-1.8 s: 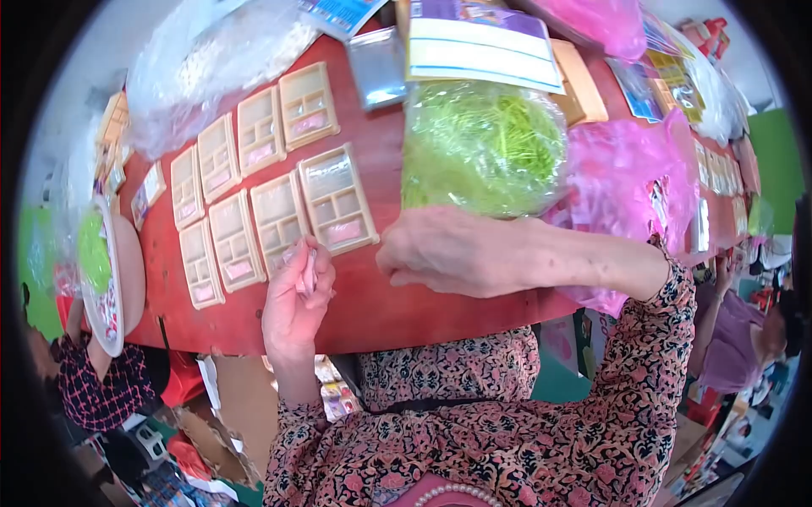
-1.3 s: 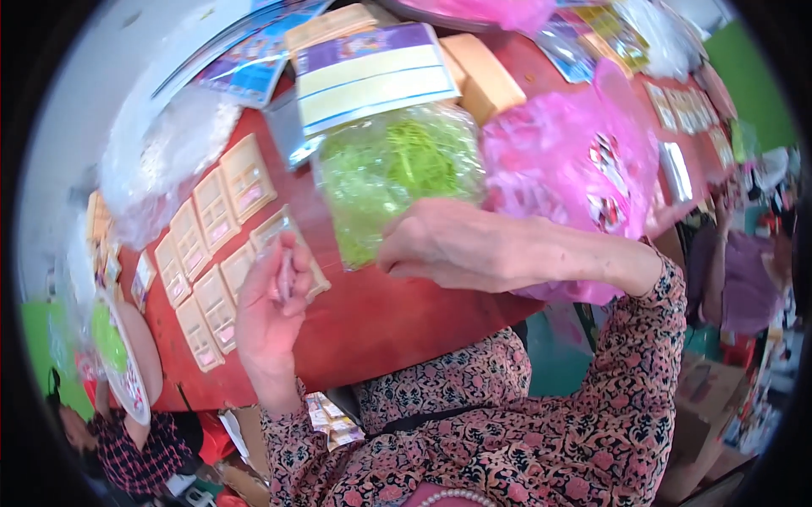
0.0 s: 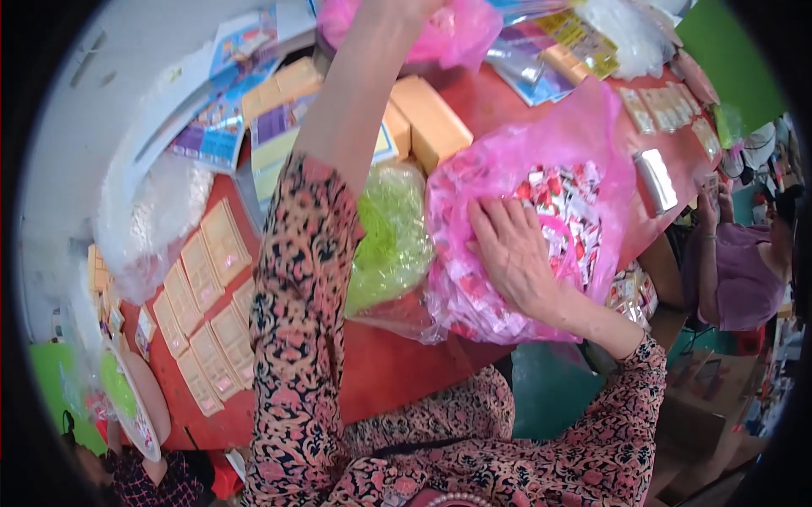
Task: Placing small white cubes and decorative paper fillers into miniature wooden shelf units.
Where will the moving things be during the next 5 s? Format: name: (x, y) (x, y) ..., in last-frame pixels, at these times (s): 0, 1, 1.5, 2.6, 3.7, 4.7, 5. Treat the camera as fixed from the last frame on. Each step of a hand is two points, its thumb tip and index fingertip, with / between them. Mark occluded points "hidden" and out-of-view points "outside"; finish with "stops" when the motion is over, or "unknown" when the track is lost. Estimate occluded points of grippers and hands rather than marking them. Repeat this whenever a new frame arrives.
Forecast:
pink plastic bag of red and white wrappers: (533, 228) (517, 264) (503, 144) stops
clear bag of green paper shreds: (384, 238) (384, 238) (371, 239) (378, 237) (369, 248) (340, 277) (340, 277)
left hand: outside (365, 290)/(352, 236) (412, 290)/(387, 235) (306, 362)/(283, 335) (307, 355)/(289, 335) (151, 204)/(154, 200) (185, 192)/(181, 186)
right hand: (475, 243)/(476, 204) (513, 214)/(507, 183) (394, 255)/(387, 236) (423, 226)/(399, 208) (388, 219)/(388, 204) (147, 198)/(149, 197) (184, 186)/(184, 182)

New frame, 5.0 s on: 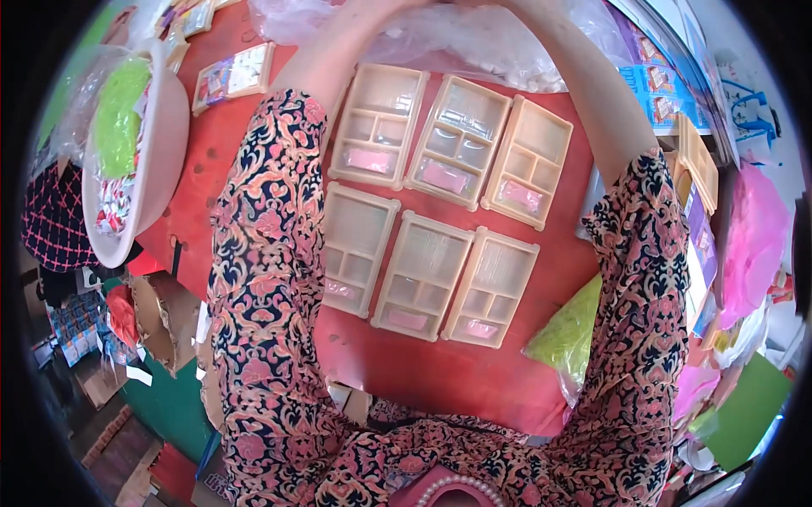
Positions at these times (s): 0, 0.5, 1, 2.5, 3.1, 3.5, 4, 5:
handful of small white cubes: hidden hidden hidden (546, 110) (543, 118) (544, 115) (527, 93) (549, 125)
left hand: outside outside outside (550, 114)/(531, 96) (531, 118)/(531, 103) (530, 117)/(529, 105) (520, 91)/(517, 75) (544, 131)/(538, 117)
right hand: outside outside outside (563, 124)/(564, 100) (560, 115)/(561, 106) (560, 108)/(562, 103) (541, 81)/(547, 83) (557, 107)/(563, 108)

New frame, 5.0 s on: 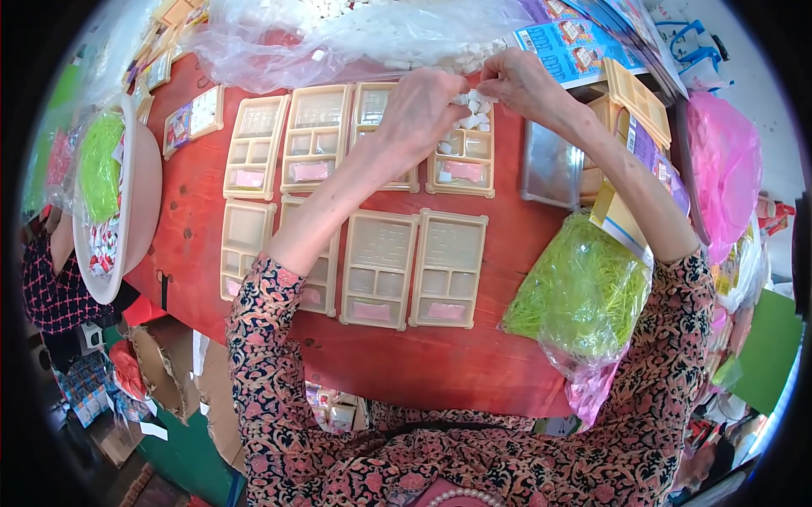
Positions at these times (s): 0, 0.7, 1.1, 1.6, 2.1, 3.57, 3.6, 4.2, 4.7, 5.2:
handful of small white cubes: (469, 104) (464, 107) (380, 77) (370, 82) (380, 102) stops
left hand: (464, 110)/(456, 99) (461, 112)/(454, 97) (408, 92)/(400, 87) (388, 105)/(370, 77) (373, 89)/(363, 77) (439, 174)/(432, 176) (438, 175)/(431, 177) (385, 123)/(382, 126) (368, 152)/(360, 152) (386, 173)/(369, 173)
right hand: (477, 87)/(485, 87) (481, 93)/(487, 91) (462, 88)/(472, 91) (385, 88)/(383, 75) (401, 80)/(386, 75) (473, 157)/(464, 147) (474, 157)/(464, 146) (431, 112)/(441, 104) (400, 97)/(396, 90) (406, 96)/(407, 95)

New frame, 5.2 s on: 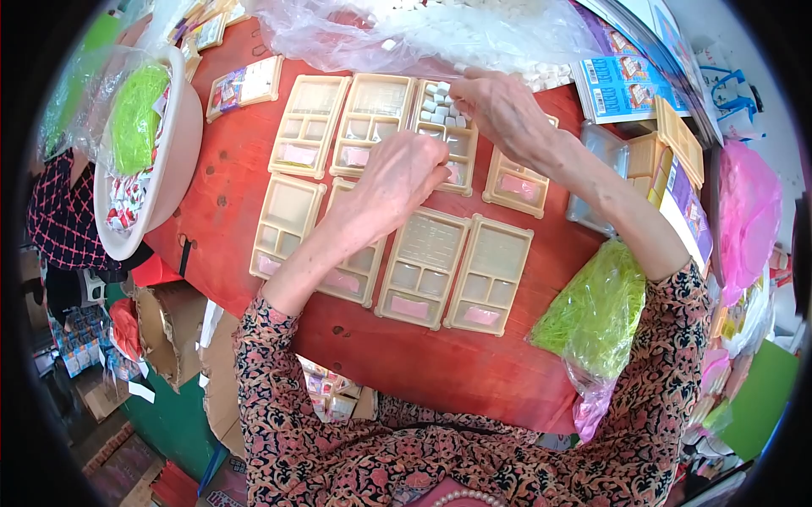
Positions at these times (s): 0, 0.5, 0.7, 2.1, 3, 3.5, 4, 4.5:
handful of small white cubes: (441, 105) (452, 105) (450, 106) (448, 106) (455, 110) (455, 105) (454, 106) (423, 105)
left hand: (445, 173)/(427, 171) (438, 91)/(430, 85) (437, 96)/(430, 92) (452, 70)/(463, 83) (451, 99)/(450, 100) (448, 110)/(446, 108) (445, 110)/(441, 106) (433, 47)/(453, 77)
right hand: (472, 101)/(473, 101) (484, 93)/(479, 89) (473, 87)/(466, 79) (475, 79)/(475, 75) (472, 107)/(476, 100) (472, 116)/(473, 110) (472, 111)/(478, 103) (443, 94)/(441, 88)

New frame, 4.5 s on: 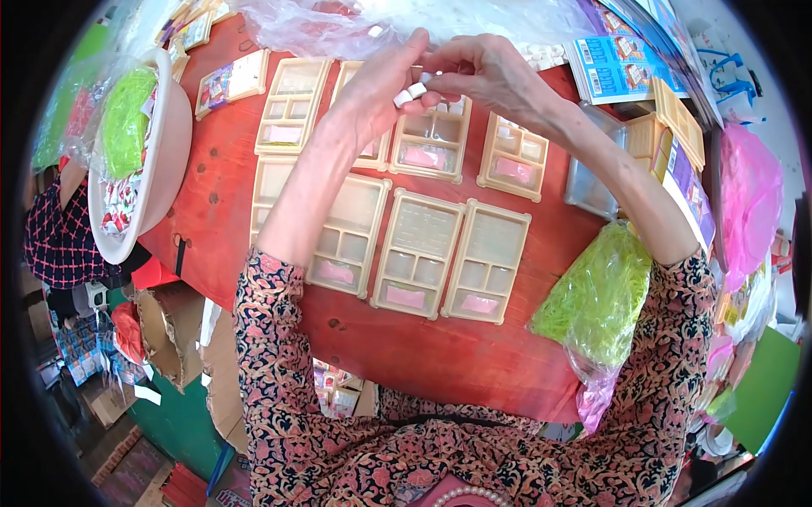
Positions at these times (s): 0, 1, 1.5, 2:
handful of small white cubes: (414, 91) (437, 86) (437, 92) (433, 93)
left hand: (422, 32)/(444, 62) (428, 102)/(422, 96) (417, 84)/(412, 78) (419, 81)/(414, 77)
right hand: (434, 78)/(431, 73) (452, 97)/(451, 89) (459, 85)/(457, 71) (446, 73)/(442, 67)

